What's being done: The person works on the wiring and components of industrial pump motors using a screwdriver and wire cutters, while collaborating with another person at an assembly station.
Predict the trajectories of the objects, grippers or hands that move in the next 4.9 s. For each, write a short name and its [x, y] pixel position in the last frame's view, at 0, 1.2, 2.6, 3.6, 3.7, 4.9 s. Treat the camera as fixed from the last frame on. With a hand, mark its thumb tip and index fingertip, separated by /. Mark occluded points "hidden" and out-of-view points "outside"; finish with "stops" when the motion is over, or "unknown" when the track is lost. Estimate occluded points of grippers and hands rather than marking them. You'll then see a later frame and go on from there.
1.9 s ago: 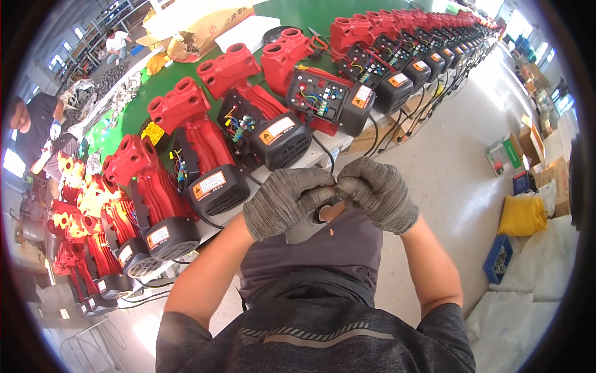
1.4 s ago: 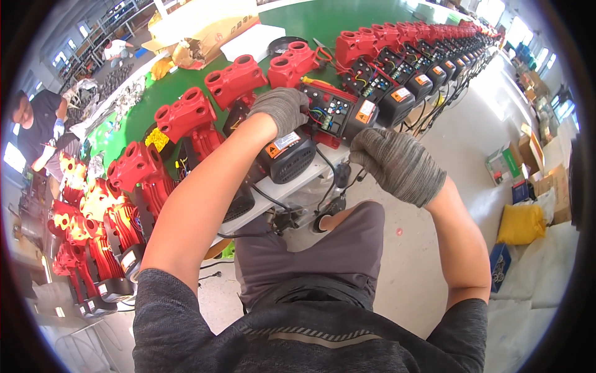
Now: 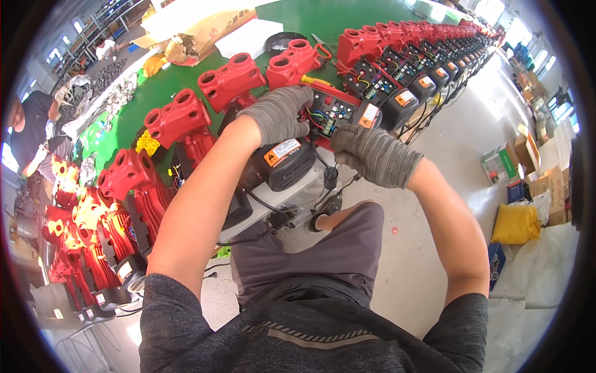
left hand: [302, 124]/[306, 104] [278, 110]/[281, 107] [317, 106]/[316, 92] [314, 113]/[308, 89] [315, 114]/[309, 93] [314, 112]/[311, 103]
right hand: [344, 157]/[340, 150] [348, 179]/[347, 174] [323, 95]/[319, 94] [319, 102]/[320, 99] [318, 102]/[320, 99] [332, 104]/[306, 97]

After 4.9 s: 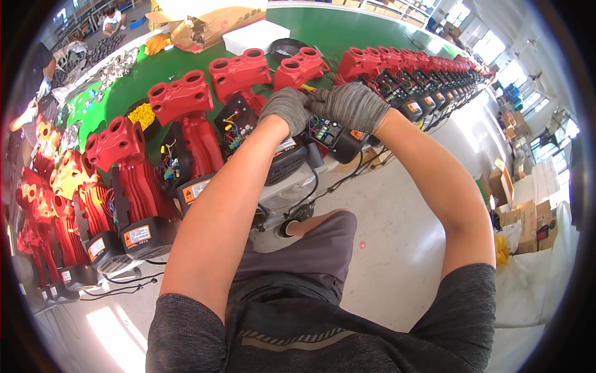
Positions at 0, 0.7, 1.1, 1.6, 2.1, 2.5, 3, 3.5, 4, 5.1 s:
left hand: [308, 117]/[305, 108] [309, 118]/[310, 108] [308, 117]/[311, 108] [309, 116]/[308, 109] [309, 118]/[317, 109] [308, 119]/[314, 110] [311, 121]/[319, 111] [312, 122]/[317, 112] [311, 124]/[314, 112] [308, 126]/[310, 120]
right hand: [326, 112]/[303, 102] [329, 110]/[323, 97] [317, 112]/[314, 105] [334, 113]/[316, 97] [316, 118]/[322, 115] [325, 117]/[315, 105] [319, 114]/[322, 116] [326, 124]/[312, 112] [320, 123]/[321, 117] [318, 128]/[322, 124]

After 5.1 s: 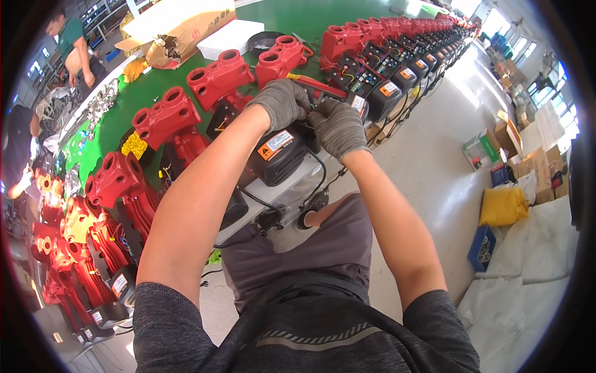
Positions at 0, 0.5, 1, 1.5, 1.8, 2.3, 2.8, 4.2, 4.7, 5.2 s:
yellow-handled screwdriver: [295, 76] [295, 76] [295, 76] [295, 76] [295, 76] [320, 64] [407, 33] [305, 145] [260, 158] [267, 152]
left hand: [304, 116]/[304, 109] [302, 114]/[306, 109] [301, 115]/[304, 110] [300, 120]/[302, 115] [297, 130]/[298, 125] [307, 124]/[313, 119] [306, 116]/[313, 108] [313, 111]/[317, 99] [316, 112]/[320, 97] [320, 106]/[323, 95]
right hand: [314, 116]/[317, 111] [360, 104]/[359, 99] [357, 109]/[357, 104] [367, 38]/[362, 32] [312, 45]/[300, 44] [304, 72]/[296, 65] [460, 30]/[468, 3] [358, 149]/[348, 126] [310, 168]/[274, 155] [343, 160]/[300, 134]

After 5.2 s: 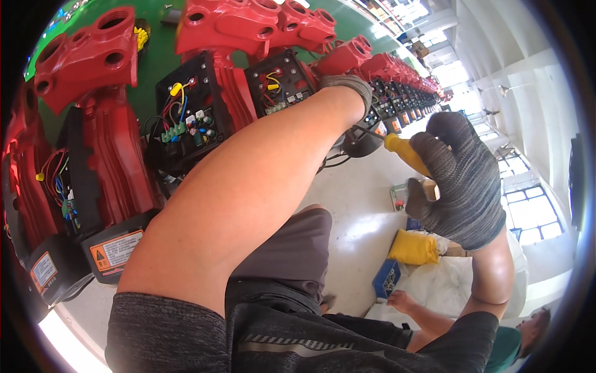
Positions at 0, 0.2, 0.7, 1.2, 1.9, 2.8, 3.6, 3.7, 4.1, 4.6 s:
yellow-handled screwdriver: [395, 144] [396, 150] [394, 154] [397, 154] [393, 155] [394, 157] [391, 160] stops
right hand: [426, 177]/[419, 144] [417, 184]/[416, 150] [413, 189]/[417, 160] [412, 192]/[415, 163] [406, 195]/[415, 163] [407, 203]/[410, 178] [408, 205]/[414, 179] [408, 207]/[412, 180] [411, 204]/[413, 183] [406, 209]/[409, 186]

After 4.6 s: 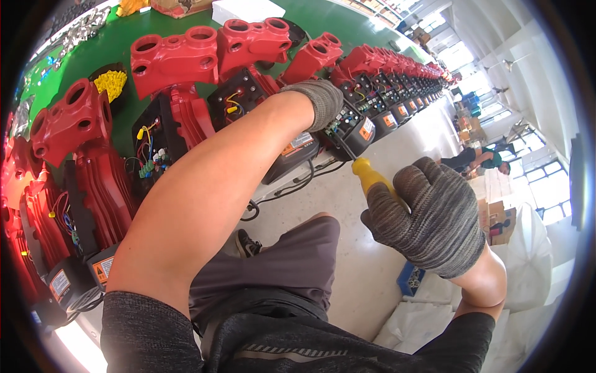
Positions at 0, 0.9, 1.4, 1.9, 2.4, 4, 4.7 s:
yellow-handled screwdriver: [362, 168] [352, 179] [348, 180] [324, 165] hidden hidden [326, 177]
left hand: [322, 118]/[324, 115] [314, 116]/[319, 111] [314, 114]/[323, 108] [315, 115]/[320, 112] [309, 113]/[313, 106] [307, 117]/[314, 113] [302, 114]/[309, 110]
right hand: [387, 217]/[383, 194] [338, 132]/[338, 116] [326, 125]/[324, 112] [329, 116]/[325, 116] [321, 114]/[317, 101] [317, 123]/[319, 102] [314, 120]/[312, 113]

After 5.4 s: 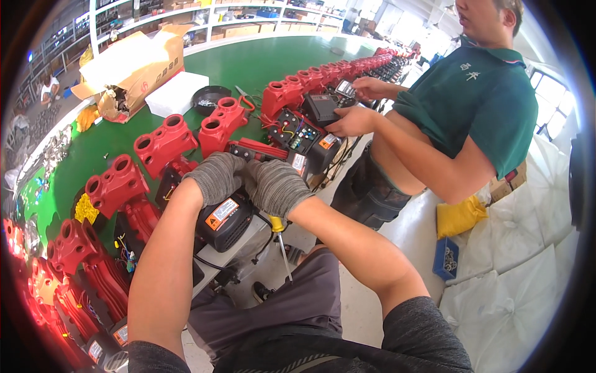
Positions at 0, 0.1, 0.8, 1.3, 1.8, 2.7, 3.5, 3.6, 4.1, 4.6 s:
yellow-handled screwdriver: [277, 226] [277, 225] [279, 226] [291, 261] [272, 262] [272, 263] [294, 252] [296, 247] [293, 245] [285, 233]
right hand: [244, 178]/[254, 176] [243, 178]/[253, 175] [250, 179]/[251, 172] [272, 216]/[267, 191] [268, 219]/[270, 197] [263, 219]/[264, 200] [279, 210]/[280, 194] [283, 203]/[283, 188] [282, 200]/[282, 186] [256, 185]/[261, 163]

